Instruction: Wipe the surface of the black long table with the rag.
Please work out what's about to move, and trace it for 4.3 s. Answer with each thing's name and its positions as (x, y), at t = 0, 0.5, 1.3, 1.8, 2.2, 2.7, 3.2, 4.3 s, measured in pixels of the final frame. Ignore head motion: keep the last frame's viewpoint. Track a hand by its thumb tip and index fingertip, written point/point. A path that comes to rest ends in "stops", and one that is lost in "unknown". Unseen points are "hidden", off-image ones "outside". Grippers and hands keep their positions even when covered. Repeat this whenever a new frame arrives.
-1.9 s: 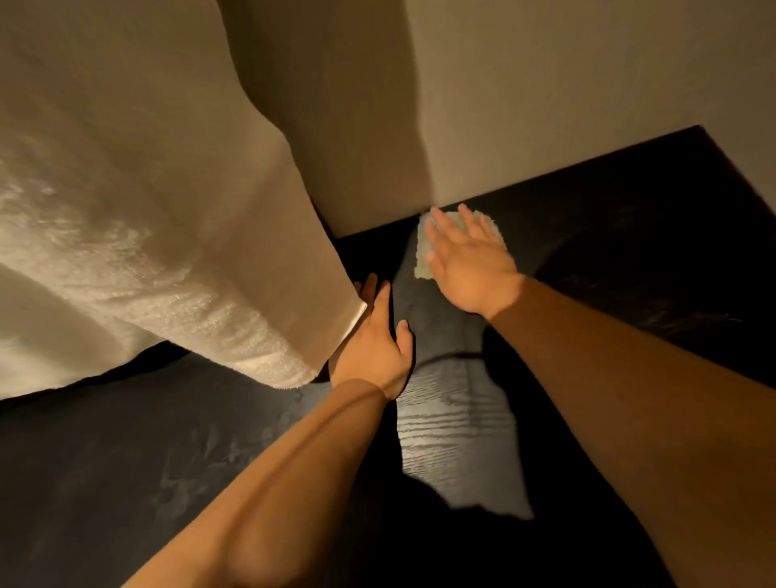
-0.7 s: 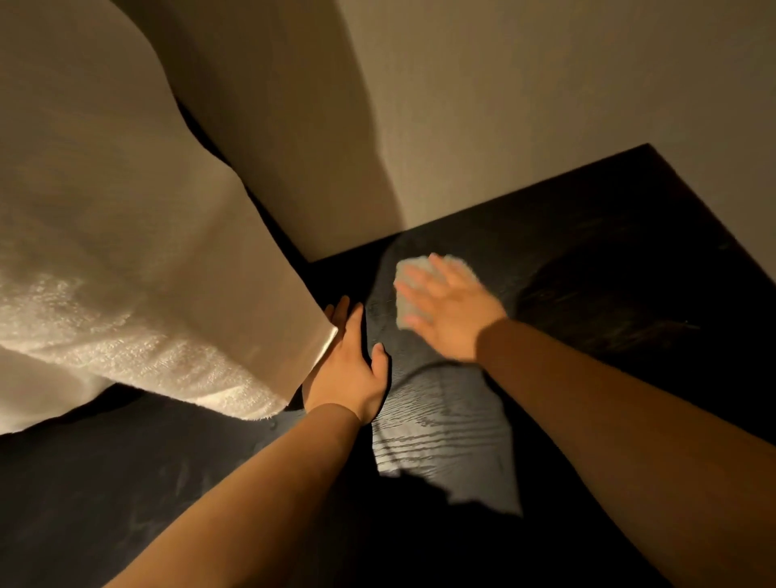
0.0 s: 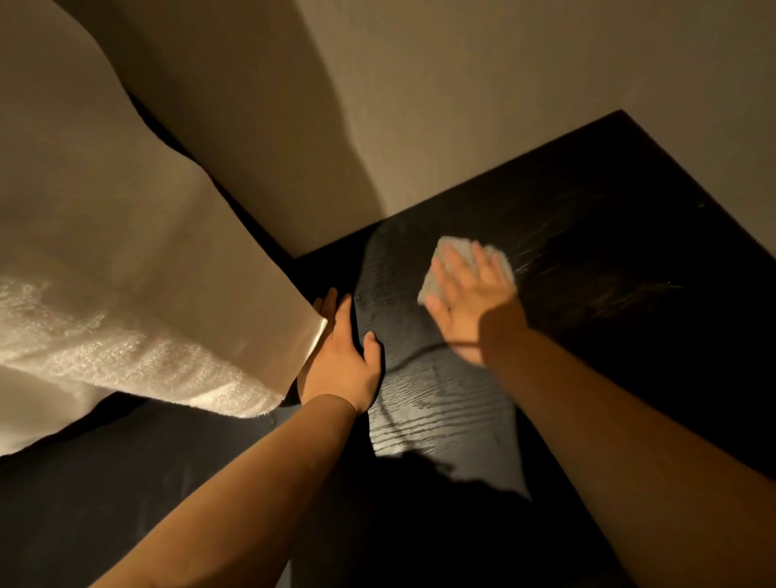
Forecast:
small light gray rag: (466, 274) (462, 305) (501, 287) (512, 312) (517, 361) (554, 383) (550, 386) (591, 456)
left hand: (368, 328)/(347, 290) (370, 330)/(347, 291) (371, 331)/(347, 292) (371, 331)/(346, 293) (370, 331)/(346, 293) (378, 347)/(356, 308) (437, 445)/(404, 385) (437, 444)/(403, 386)
right hand: (432, 296)/(436, 261) (425, 329)/(433, 287) (466, 305)/(489, 276) (471, 314)/(500, 289) (473, 382)/(496, 337) (512, 401)/(525, 346) (510, 408)/(518, 353) (537, 476)/(557, 418)

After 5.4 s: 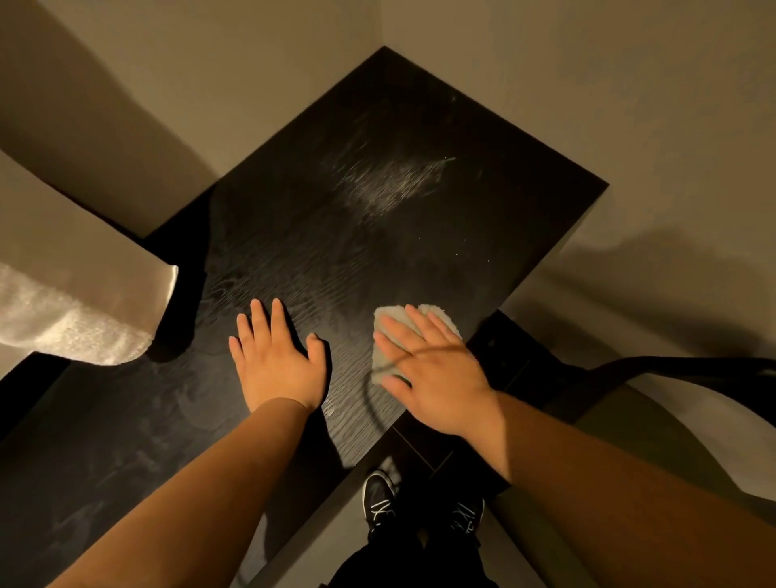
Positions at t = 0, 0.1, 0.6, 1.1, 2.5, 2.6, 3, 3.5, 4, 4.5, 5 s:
small light gray rag: (412, 342) (418, 329) (412, 311) (391, 298) (508, 211) (458, 244) (468, 207) (439, 211) (398, 246) (393, 238) (393, 235)
left hand: (308, 332)/(271, 301) (308, 333)/(271, 301) (309, 333)/(272, 300) (310, 333)/(271, 301) (385, 291)/(346, 264) (386, 291)/(347, 264) (384, 291)/(346, 264) stops
right hand: (386, 375)/(382, 332) (404, 361)/(392, 321) (395, 352)/(381, 309) (372, 334)/(362, 293) (480, 224)/(487, 194) (435, 270)/(430, 241) (446, 228)/(440, 202) (418, 237)/(410, 212) (383, 270)/(372, 245) (377, 267)/(363, 245) (381, 257)/(366, 233)

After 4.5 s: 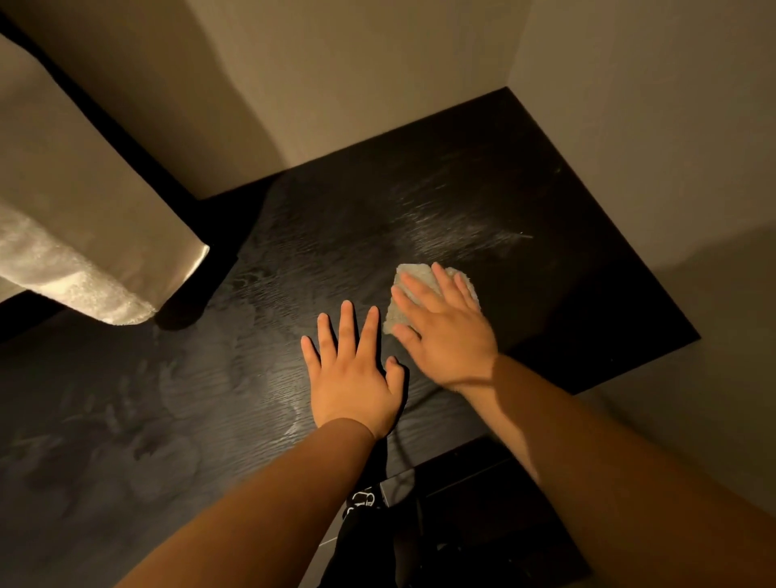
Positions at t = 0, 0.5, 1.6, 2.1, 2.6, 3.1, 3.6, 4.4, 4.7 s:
small light gray rag: (429, 299) (430, 296) (458, 273) (442, 256) (421, 253) (426, 247) (409, 255) (386, 203) (398, 253)
left hand: (391, 354)/(370, 308) (392, 355)/(371, 307) (390, 358)/(373, 312) (354, 266)/(339, 227) stops
right hand: (398, 325)/(396, 291) (406, 317)/(404, 281) (421, 287)/(438, 255) (411, 276)/(427, 249) (388, 275)/(407, 241) (392, 273)/(410, 236) (377, 285)/(389, 245) (365, 216)/(369, 186) (376, 282)/(379, 254)

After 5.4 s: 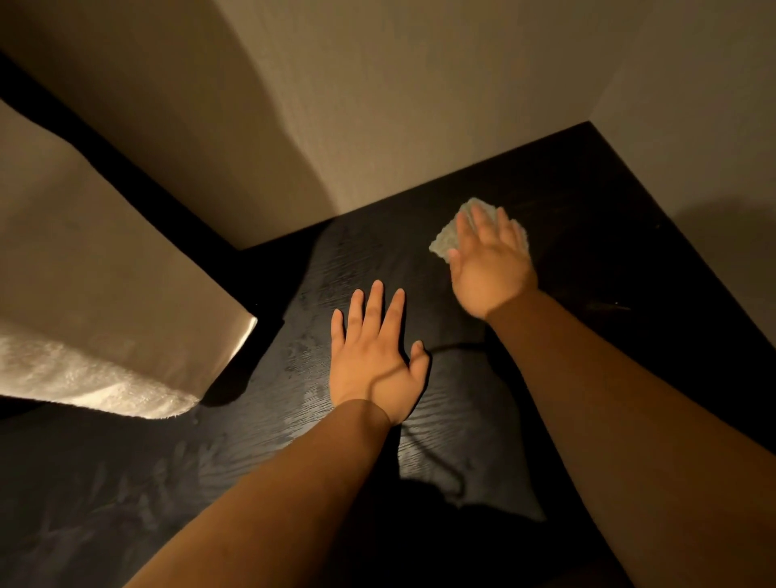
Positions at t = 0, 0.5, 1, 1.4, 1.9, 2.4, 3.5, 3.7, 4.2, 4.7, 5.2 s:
small light gray rag: (480, 233) (472, 218) (463, 214) (473, 205) (461, 205) (463, 245) (557, 212) (522, 262) (525, 267) (537, 257) (581, 271)
left hand: (418, 338)/(398, 287) (418, 340)/(397, 288) (419, 339)/(398, 287) (418, 340)/(398, 287) (418, 339)/(396, 288) (418, 339)/(398, 289) (450, 260)/(432, 219) stops
right hand: (456, 248)/(467, 209) (450, 239)/(459, 201) (441, 229)/(446, 191) (448, 222)/(458, 184) (439, 220)/(444, 183) (467, 271)/(462, 235) (515, 224)/(528, 204) (512, 273)/(503, 267) (509, 278)/(528, 238) (520, 275)/(518, 244) (555, 291)/(560, 255)

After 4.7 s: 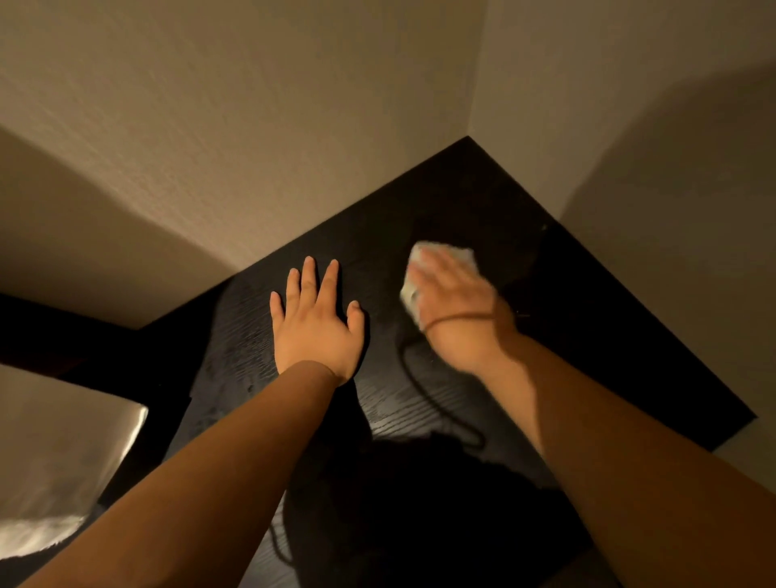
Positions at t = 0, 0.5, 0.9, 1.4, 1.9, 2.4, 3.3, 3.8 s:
small light gray rag: (438, 279) (479, 286) (460, 326) (504, 316) (526, 286) (475, 253) (410, 250) (409, 203)
left hand: (352, 299)/(329, 259) (352, 299)/(329, 259) (352, 298)/(330, 258) (353, 298)/(330, 260) (352, 300)/(329, 259) (351, 300)/(328, 260) (336, 294)/(303, 262) (340, 297)/(296, 264)
right hand: (423, 301)/(419, 268) (456, 312)/(459, 273) (440, 354)/(439, 309) (484, 340)/(490, 295) (499, 308)/(511, 260) (449, 276)/(461, 232) (390, 273)/(389, 233) (392, 222)/(388, 188)

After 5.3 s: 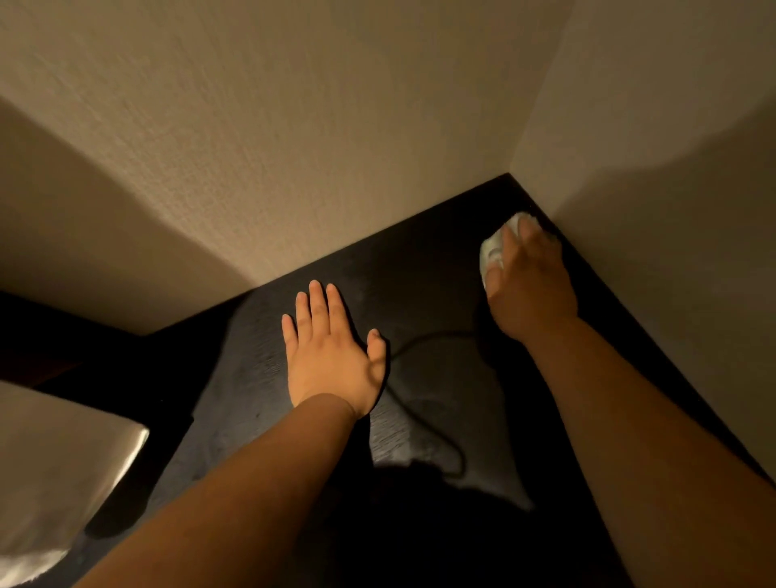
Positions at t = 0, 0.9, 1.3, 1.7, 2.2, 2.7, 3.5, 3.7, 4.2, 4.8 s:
small light gray rag: (514, 247) (561, 282) (581, 306) (615, 392) (652, 451) (685, 465) (685, 523) (709, 495) (658, 460) (540, 486)
left hand: (371, 327)/(325, 285) (370, 325)/(326, 284) (372, 326)/(331, 284) (372, 327)/(330, 285) (428, 443)/(401, 376) (436, 464)/(417, 391) (439, 463)/(419, 391) (440, 462)/(420, 391) (434, 453)/(418, 390) (388, 519)/(382, 452)
right hand: (497, 260)/(510, 231) (538, 296)/(556, 257) (548, 323)/(571, 281) (579, 407)/(604, 359) (617, 468)/(639, 412) (648, 490)/(655, 429) (650, 535)/(692, 486) (666, 506)/(709, 462) (612, 472)/(639, 415) (495, 505)/(519, 444)

